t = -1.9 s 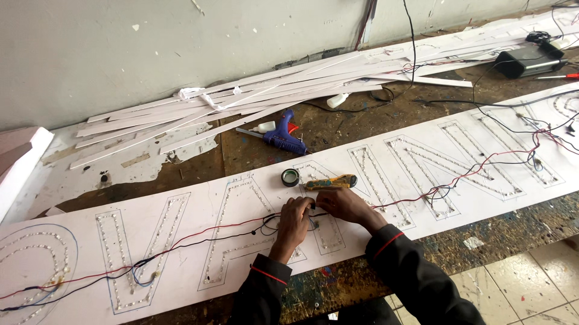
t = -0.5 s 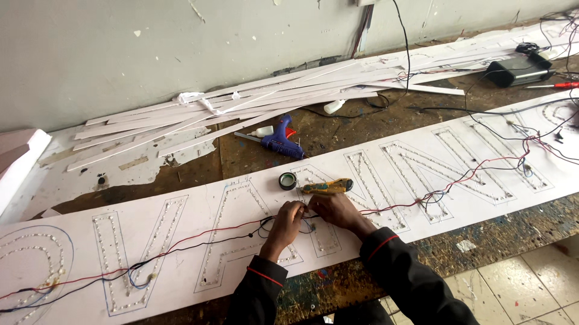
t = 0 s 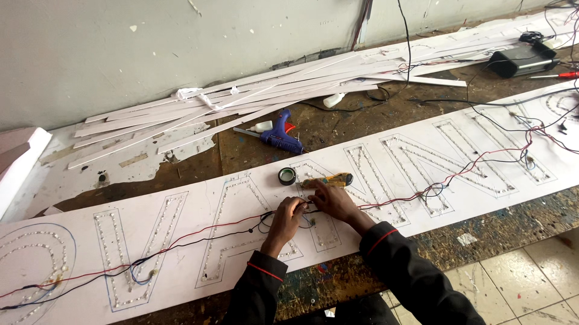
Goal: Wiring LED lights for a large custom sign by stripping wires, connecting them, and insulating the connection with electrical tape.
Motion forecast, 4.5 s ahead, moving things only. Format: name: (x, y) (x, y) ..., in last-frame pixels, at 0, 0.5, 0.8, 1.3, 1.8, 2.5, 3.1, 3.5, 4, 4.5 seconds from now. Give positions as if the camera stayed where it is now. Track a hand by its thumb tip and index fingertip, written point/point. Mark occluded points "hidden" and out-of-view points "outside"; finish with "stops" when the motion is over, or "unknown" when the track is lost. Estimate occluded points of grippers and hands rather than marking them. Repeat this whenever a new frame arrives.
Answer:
right hand: (311, 198)/(309, 190) (308, 201)/(308, 200) (311, 203)/(312, 205) (310, 204)/(314, 203) (309, 204)/(312, 203) (311, 206)/(312, 203) (310, 204)/(311, 203) (311, 207)/(313, 205) (310, 205)/(312, 201) (308, 206)/(309, 200)

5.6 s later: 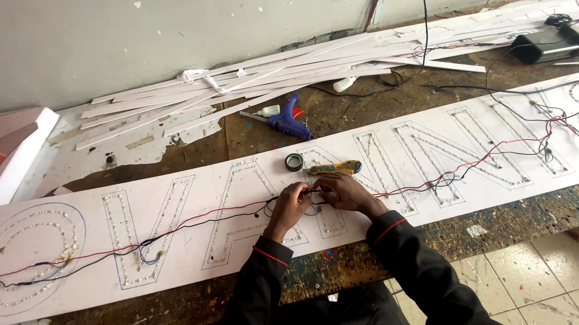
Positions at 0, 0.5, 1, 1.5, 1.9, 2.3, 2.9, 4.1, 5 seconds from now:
left hand: (311, 195)/(312, 190) (312, 194)/(314, 189) (312, 191)/(313, 186) (312, 191)/(312, 189) (313, 193)/(314, 191) (315, 193)/(315, 190) (312, 191)/(308, 195) (288, 176)/(283, 170) (301, 171)/(300, 168)
right hand: (319, 195)/(317, 190) (319, 191)/(319, 191) (317, 191)/(319, 190) (317, 191)/(319, 190) (318, 193)/(319, 192) (318, 195)/(319, 193) (317, 195)/(319, 193) (317, 176)/(319, 170) (308, 173)/(310, 173)

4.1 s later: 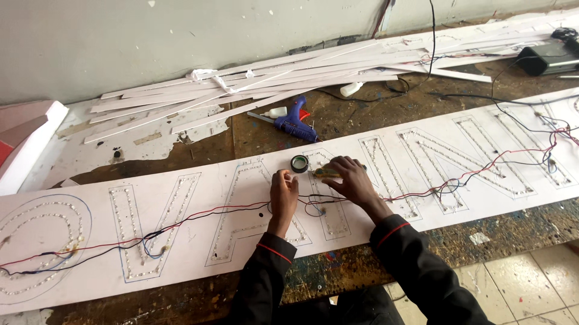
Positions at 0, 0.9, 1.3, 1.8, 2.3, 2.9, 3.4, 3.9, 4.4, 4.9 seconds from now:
black electrical tape roll: (299, 163) (312, 164) (313, 165) (314, 166) (319, 171) (320, 169) (321, 168) (323, 167) (325, 168) (328, 166)
yellow utility knife: (337, 171) (353, 171) stops
left hand: (294, 177)/(290, 171) (308, 173)/(307, 169) (310, 175)/(308, 173) (309, 179)/(312, 176) (310, 178)/(312, 175) (315, 178)/(319, 174) (320, 181)/(325, 169) (318, 178)/(325, 167) (317, 179)/(324, 170) (323, 183)/(329, 168)
right hand: (323, 178)/(325, 173) (314, 175)/(316, 175) (314, 176)/(316, 178) (316, 173)/(318, 180) (319, 175)/(320, 181) (326, 174)/(327, 177) (328, 172)/(323, 174) (328, 173)/(321, 170) (327, 176)/(320, 173) (335, 171)/(331, 175)

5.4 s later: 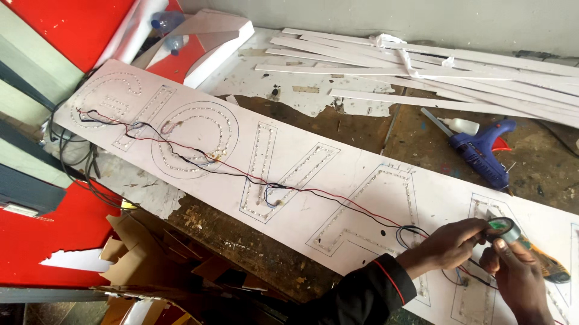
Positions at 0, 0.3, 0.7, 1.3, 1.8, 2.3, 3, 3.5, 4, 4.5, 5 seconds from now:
black electrical tape roll: (502, 229) (497, 231) (504, 229) (503, 228) (494, 228) (505, 226) (503, 227) (505, 226) (502, 226) (492, 212) (490, 220)
left hand: (467, 241)/(491, 236) (465, 236)/(489, 227) (479, 242)/(495, 233) (476, 239)/(500, 235) (462, 242)/(488, 239) (488, 238)/(501, 230) (482, 236)/(489, 234) (492, 238)/(502, 228) (484, 230)/(492, 235) (479, 226)/(495, 225) (488, 235)/(498, 231)
right hand: (500, 242)/(486, 236) (491, 245)/(480, 244) (510, 240)/(496, 241) (504, 241)/(488, 235) (488, 241)/(471, 234) (510, 235)/(496, 237) (503, 236)/(488, 243) (511, 234)/(495, 234) (503, 234)/(484, 228) (488, 236)/(499, 221) (496, 236)/(501, 230)

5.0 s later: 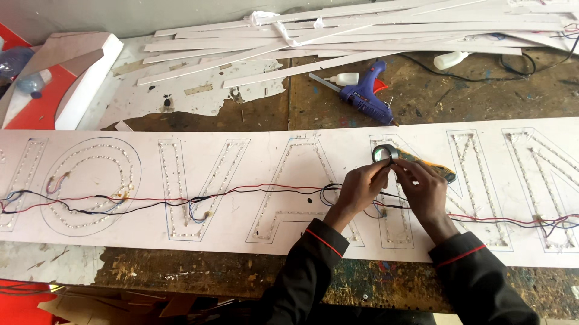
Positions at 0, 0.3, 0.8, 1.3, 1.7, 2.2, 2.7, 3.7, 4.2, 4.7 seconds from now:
black electrical tape roll: (385, 155) (381, 157) (381, 159) (379, 158) (381, 153) (378, 167) (372, 163) (384, 158) (363, 152) (348, 161)
left hand: (386, 169)/(393, 162) (386, 171)/(390, 165) (386, 172)/(389, 167) (382, 171)/(386, 167) (379, 164)/(386, 160) (377, 163)/(382, 173) (365, 154)/(368, 172) (386, 171)/(380, 166) (372, 164)/(361, 161) (358, 170)/(348, 167)
right hand: (393, 167)/(395, 161) (390, 165)/(390, 164) (388, 167)/(391, 165) (386, 167)/(390, 167) (388, 166)/(392, 159) (383, 171)/(382, 172) (378, 175)/(379, 175) (396, 167)/(394, 170) (383, 172)/(381, 176) (374, 175)/(373, 176)

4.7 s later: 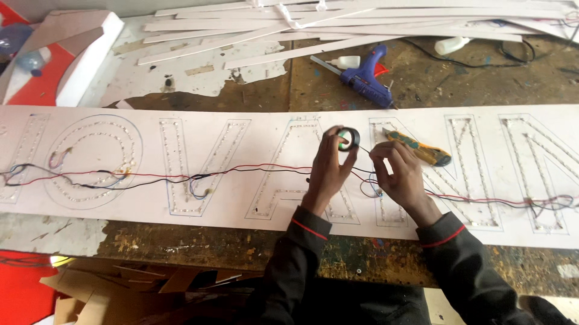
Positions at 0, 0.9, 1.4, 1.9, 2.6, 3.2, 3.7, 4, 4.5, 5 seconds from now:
black electrical tape roll: (347, 139) (259, 221) (234, 219) (234, 218) (240, 220) (245, 218) (249, 220) (282, 217) (392, 230) (381, 234)
left hand: (358, 147)/(347, 145) (249, 219)/(251, 212) (219, 211)/(220, 209) (216, 217)/(214, 218) (218, 216)/(218, 216) (224, 219)/(222, 218) (223, 217)/(221, 219) (251, 219)/(252, 221) (359, 224)/(358, 224) (345, 227)/(344, 228)
right hand: (373, 152)/(371, 153) (261, 235)/(261, 221) (241, 229)/(242, 225) (229, 218)/(240, 222) (238, 224)/(245, 224) (240, 221)/(249, 225) (241, 224)/(248, 226) (280, 212)/(284, 222) (394, 221)/(394, 233) (378, 229)/(379, 237)

